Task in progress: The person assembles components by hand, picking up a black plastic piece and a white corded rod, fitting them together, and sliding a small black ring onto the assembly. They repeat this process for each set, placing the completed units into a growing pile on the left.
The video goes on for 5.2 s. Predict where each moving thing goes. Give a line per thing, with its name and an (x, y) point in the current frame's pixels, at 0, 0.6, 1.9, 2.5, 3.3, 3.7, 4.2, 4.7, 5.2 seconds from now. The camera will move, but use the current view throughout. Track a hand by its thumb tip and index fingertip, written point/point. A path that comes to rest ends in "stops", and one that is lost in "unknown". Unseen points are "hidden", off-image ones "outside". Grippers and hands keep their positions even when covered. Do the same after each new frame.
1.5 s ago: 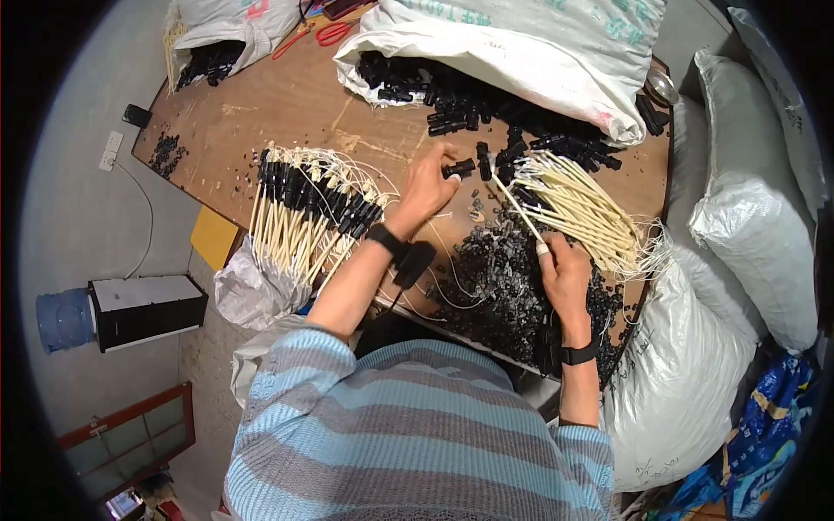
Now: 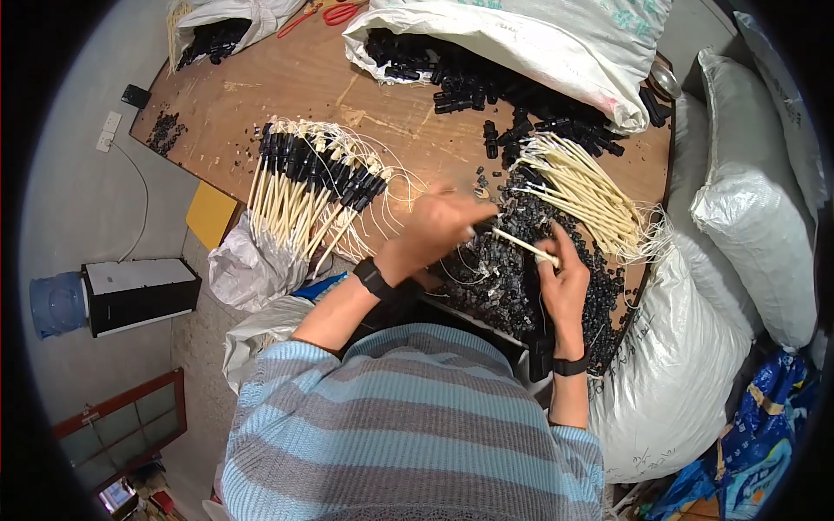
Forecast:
cream corded rod: (511, 240) (460, 224) (440, 235) (467, 237) (487, 243) (474, 227) (487, 231) (480, 226) (509, 251)
black plastic sleeve: (478, 225) (471, 221) (475, 238) (488, 244) (518, 252) (492, 229) hidden hidden hidden
left hand: (467, 222)/(486, 218) (469, 237)/(478, 222) (465, 246)/(486, 230) (477, 243)/(480, 230) (467, 172)/(475, 160) (466, 165)/(475, 157) (494, 218)/(513, 219) (475, 205)/(488, 196) (499, 220)/(518, 215)
right hand: (541, 259)/(554, 224) (487, 257)/(489, 248) (499, 252)/(498, 240) (499, 256)/(498, 235) (523, 249)/(520, 245) (505, 229)/(504, 226) (505, 227)/(503, 225) (496, 239)/(499, 239) (516, 250)/(515, 254)

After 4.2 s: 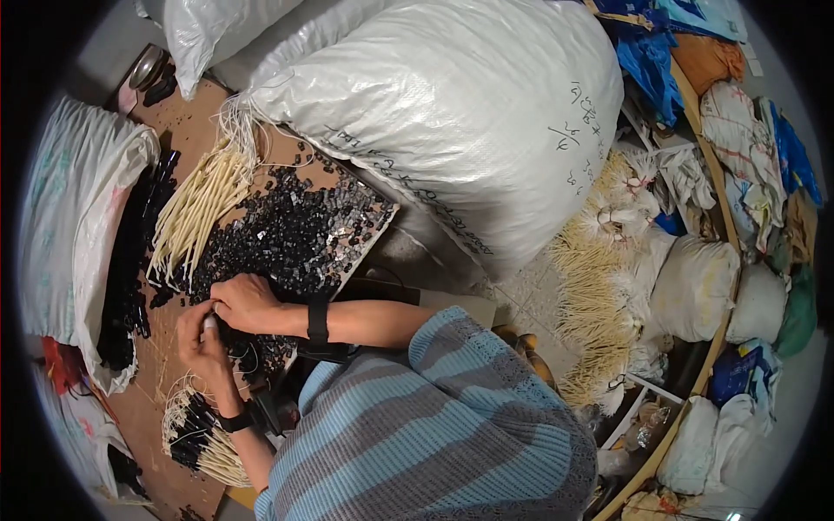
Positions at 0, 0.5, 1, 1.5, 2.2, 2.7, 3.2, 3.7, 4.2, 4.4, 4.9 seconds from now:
cream corded rod: hidden hidden hidden hidden hidden (218, 248) (231, 313) (218, 337) (222, 337) (223, 347) (226, 348)
black plastic sleeve: hidden hidden hidden hidden hidden (188, 318) (212, 329) (216, 329) (221, 326) (224, 327) (231, 330)
left hand: (209, 320)/(208, 303) (208, 325)/(201, 311) (203, 326)/(196, 309) (242, 333)/(230, 313) (174, 328)/(156, 316) (193, 326)/(175, 311) (209, 334)/(205, 322) (226, 335)/(214, 326) (229, 336)/(214, 319) (230, 341)/(217, 319) (239, 337)/(224, 316)
right hand: (222, 303)/(222, 302) (224, 323)/(225, 319) (225, 314)/(232, 312) (246, 317)/(239, 310) (227, 267)/(220, 256) (228, 246)/(222, 242) (250, 302)/(238, 301) (227, 292)/(234, 283) (239, 316)/(232, 314) (235, 308)/(228, 307) (235, 322)/(226, 318)

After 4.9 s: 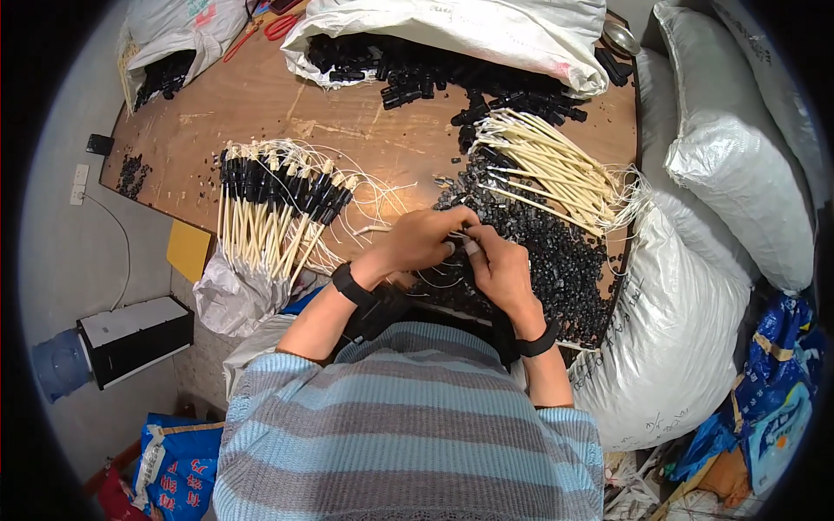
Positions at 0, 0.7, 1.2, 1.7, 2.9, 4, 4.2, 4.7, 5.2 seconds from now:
cream corded rod: (430, 231) (446, 244) (435, 234) (442, 242) hidden hidden hidden hidden hidden
black plastic sleeve: (456, 234) (475, 245) (472, 238) (478, 245) hidden hidden hidden hidden hidden
cream corded rod: (534, 207) (534, 207) (534, 207) (534, 207) (529, 201) (465, 233) (457, 230) (372, 205) (517, 239)
black plastic sleeve: hidden hidden hidden hidden (462, 142) (442, 214) (439, 216) (390, 188) (461, 224)
left hand: (447, 243)/(471, 226) (433, 184)/(447, 167) (469, 224)/(482, 200) (467, 249)/(484, 230) (452, 149)/(458, 135) (439, 211)/(452, 206) (436, 210)/(455, 207) (395, 196)/(396, 193) (453, 231)/(471, 206)
right hand: (471, 241)/(469, 229) (487, 241)/(485, 239) (477, 230)/(473, 230) (508, 240)/(502, 229) (539, 213)/(542, 202) (484, 249)/(484, 232) (507, 250)/(514, 221) (536, 233)/(527, 234) (499, 235)/(510, 226)

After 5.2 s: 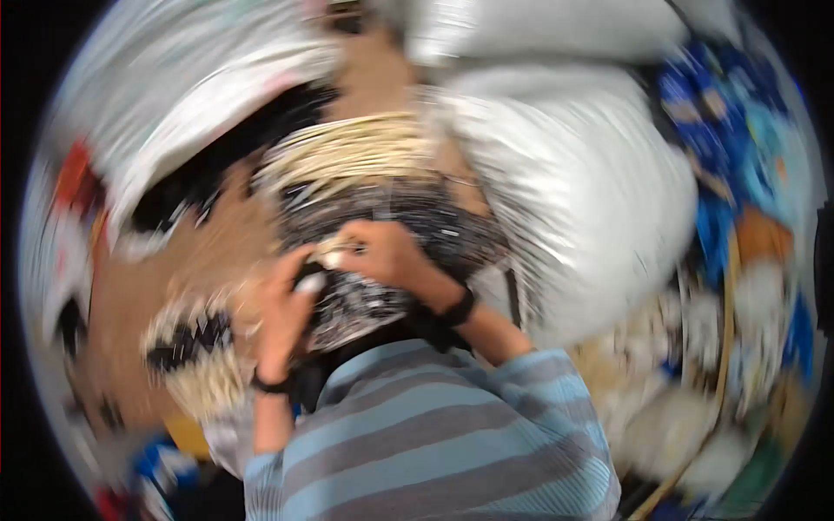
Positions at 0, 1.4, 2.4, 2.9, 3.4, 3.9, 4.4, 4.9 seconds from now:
cream corded rod: (297, 270) (302, 293) (288, 300) (287, 296) (324, 275) (298, 284) (309, 291) (302, 296)
black plastic sleeve: (309, 267) (326, 273) (317, 277) (317, 277) (348, 258) (328, 260) (331, 268) (321, 266)
left hand: (308, 277)/(304, 247) (320, 290)/(325, 260) (314, 292)/(317, 263) (315, 287)/(311, 277) (258, 222)/(255, 207) (321, 255)/(316, 225) (328, 273)/(324, 245) (325, 272)/(314, 254)
right hand: (331, 254)/(341, 236) (363, 274)/(362, 271) (337, 270)/(331, 264) (328, 278)/(324, 269) (351, 247)/(350, 250) (333, 253)/(331, 251) (343, 249)/(334, 245) (356, 261)/(325, 251)

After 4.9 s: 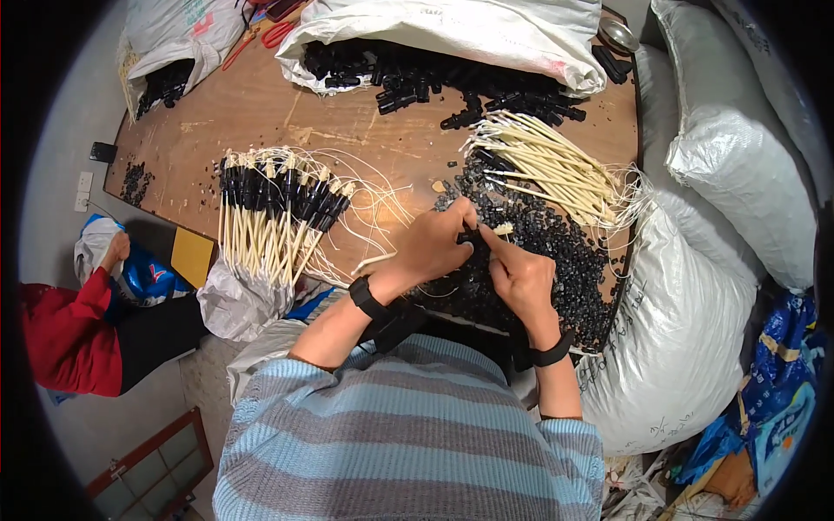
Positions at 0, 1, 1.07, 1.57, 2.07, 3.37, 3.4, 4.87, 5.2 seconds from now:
cream corded rod: (430, 246) (276, 222) (276, 216) hidden hidden hidden hidden hidden hidden
black plastic sleeve: (468, 237) (290, 193) (288, 186) hidden hidden hidden hidden hidden hidden
cream corded rod: (545, 198) hidden hidden (540, 196) (531, 213) (442, 247) (434, 247) (467, 254) (464, 263)
black plastic sleeve: hidden hidden hidden (463, 123) (450, 176) (472, 253) (463, 253) (471, 255) (471, 264)
left hand: (466, 243)/(472, 223) (294, 201)/(284, 181) (293, 198)/(279, 173) (449, 129)/(463, 113) (442, 183)/(462, 163) (461, 266)/(481, 254) (457, 261)/(473, 249) (451, 256)/(465, 245) (455, 265)/(465, 262)
right hand: (499, 257)/(484, 229) (437, 251)/(430, 235) (424, 269)/(417, 249) (578, 215)/(580, 211) (541, 248)/(541, 234) (503, 256)/(506, 238) (505, 255)/(510, 244) (476, 264)/(478, 254) (470, 269)/(466, 255)

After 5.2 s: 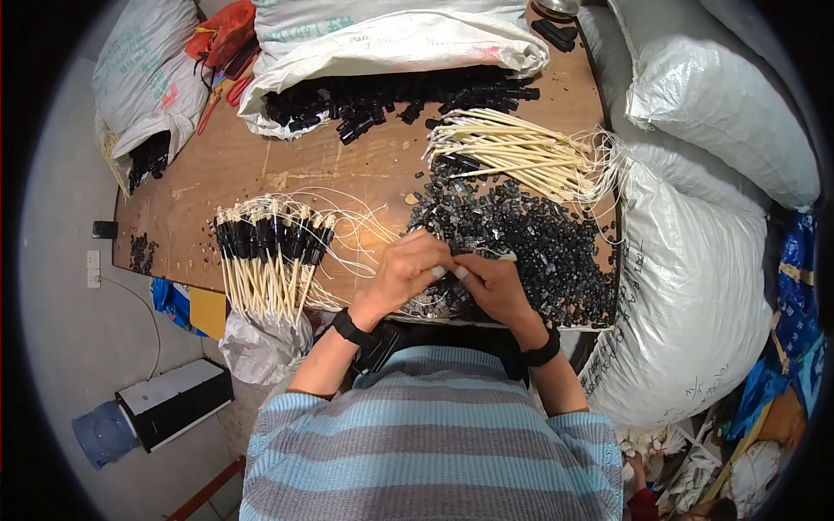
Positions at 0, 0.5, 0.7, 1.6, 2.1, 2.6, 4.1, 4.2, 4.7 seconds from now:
cream corded rod: (440, 264) (456, 268) (463, 257) (463, 244) (465, 245) (462, 245) (282, 234) (263, 245) (360, 257)
black plastic sleeve: (456, 264) (461, 266) (466, 259) (468, 244) (467, 243) (466, 245) (304, 220) (273, 233) (386, 237)
left hand: (440, 269)/(448, 264) (422, 228)/(426, 215) (411, 182)/(418, 163) (455, 239)/(462, 217) (450, 233)/(463, 220) (451, 244)/(463, 232) (304, 225)/(297, 206) (279, 234)/(268, 217) (382, 246)/(385, 220)
right hand: (457, 270)/(450, 257) (465, 261)/(462, 253) (476, 253)/(474, 248) (473, 241)/(471, 238) (472, 242)/(473, 241) (467, 248)/(470, 242) (545, 225)/(558, 215) (621, 210)/(632, 196) (433, 232)/(423, 200)

